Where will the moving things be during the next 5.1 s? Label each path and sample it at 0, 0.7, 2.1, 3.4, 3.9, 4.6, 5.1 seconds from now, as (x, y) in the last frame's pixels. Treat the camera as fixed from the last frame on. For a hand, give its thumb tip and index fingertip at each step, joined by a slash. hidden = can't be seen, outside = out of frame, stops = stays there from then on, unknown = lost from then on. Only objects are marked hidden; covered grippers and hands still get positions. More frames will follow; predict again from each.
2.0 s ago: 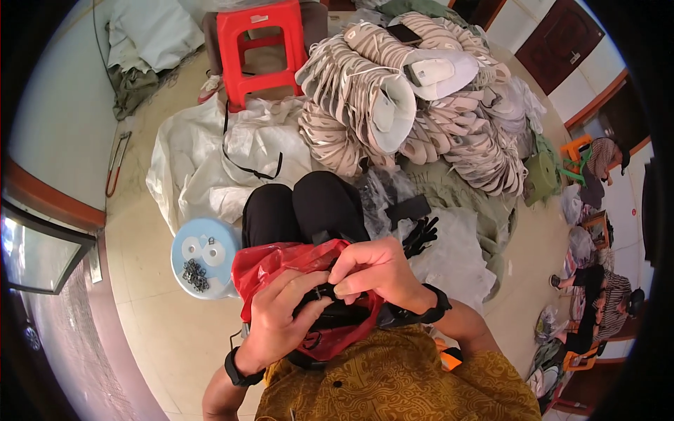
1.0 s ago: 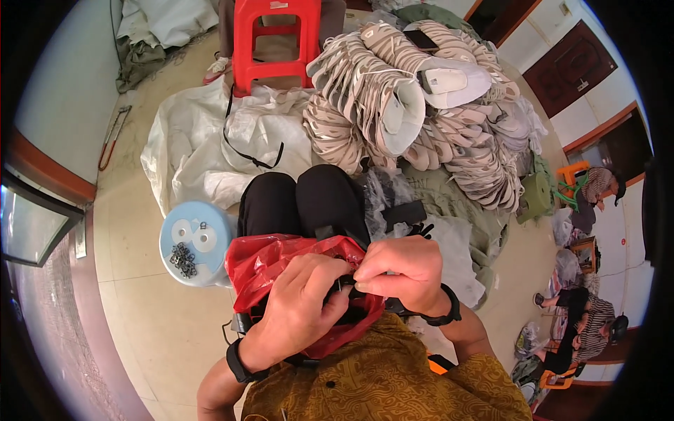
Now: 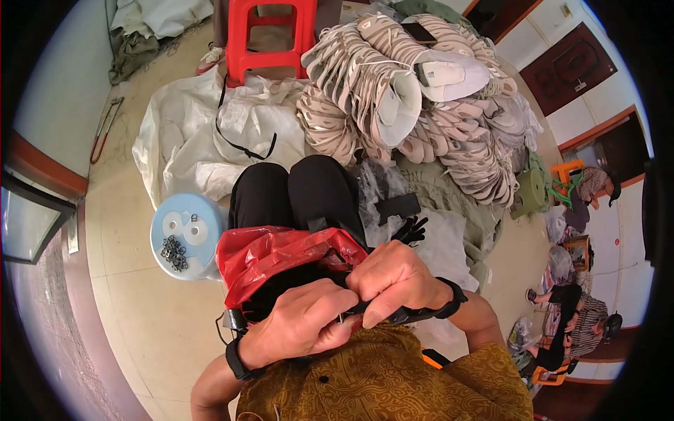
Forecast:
black strap with metal buckle: (356, 309) (352, 312) (359, 296) (354, 295) stops
left hand: (352, 313)/(354, 300) (353, 318)/(352, 302) (343, 298)/(348, 279) (342, 301)/(344, 280) stops

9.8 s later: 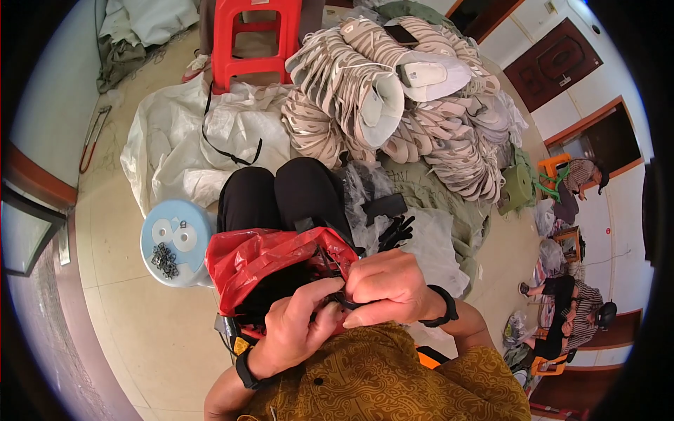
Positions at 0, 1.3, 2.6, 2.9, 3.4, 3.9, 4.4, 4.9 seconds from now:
black strap with metal buckle: (345, 301) (351, 307) (351, 308) (349, 309) (354, 311) stops
left hand: (334, 301)/(335, 280) (336, 308)/(344, 287) (335, 307)/(342, 288) (338, 308)/(342, 287) (341, 310)/(347, 293) stops

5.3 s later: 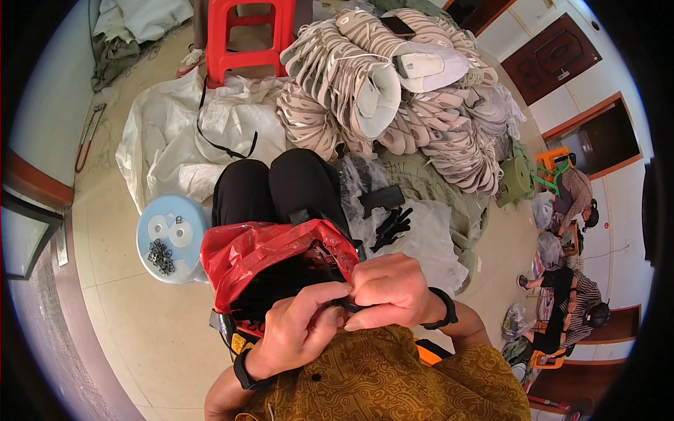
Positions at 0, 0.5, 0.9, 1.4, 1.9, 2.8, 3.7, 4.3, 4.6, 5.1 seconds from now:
black strap with metal buckle: (351, 305) (353, 303) (354, 299) (350, 298) (350, 308) (351, 296) (349, 289) (350, 285) (346, 281) (340, 267)
left hand: (335, 307)/(343, 286) (329, 307)/(343, 286) (329, 306)/(345, 280) (343, 308)/(340, 284) (352, 314)/(347, 297) (327, 305)/(339, 283) (318, 293)/(341, 271) (328, 293)/(339, 269) (324, 291)/(337, 268) (318, 274)/(330, 253)
right hand: (348, 327)/(368, 306) (352, 325)/(372, 305) (355, 321)/(374, 300) (352, 318)/(371, 298) (361, 320)/(374, 313) (353, 318)/(371, 299) (349, 310)/(371, 293) (356, 305)/(370, 290) (355, 300)/(367, 290) (343, 288)/(362, 272)

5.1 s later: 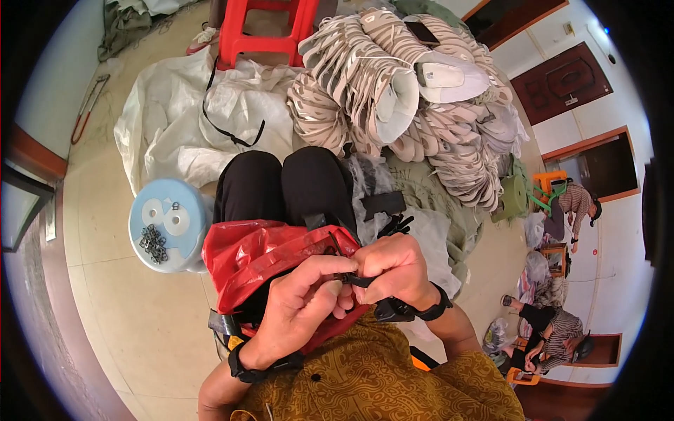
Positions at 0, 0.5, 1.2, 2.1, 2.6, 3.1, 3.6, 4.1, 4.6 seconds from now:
right hand: (360, 302)/(378, 286) (356, 307)/(377, 290) (356, 298)/(368, 292) stops

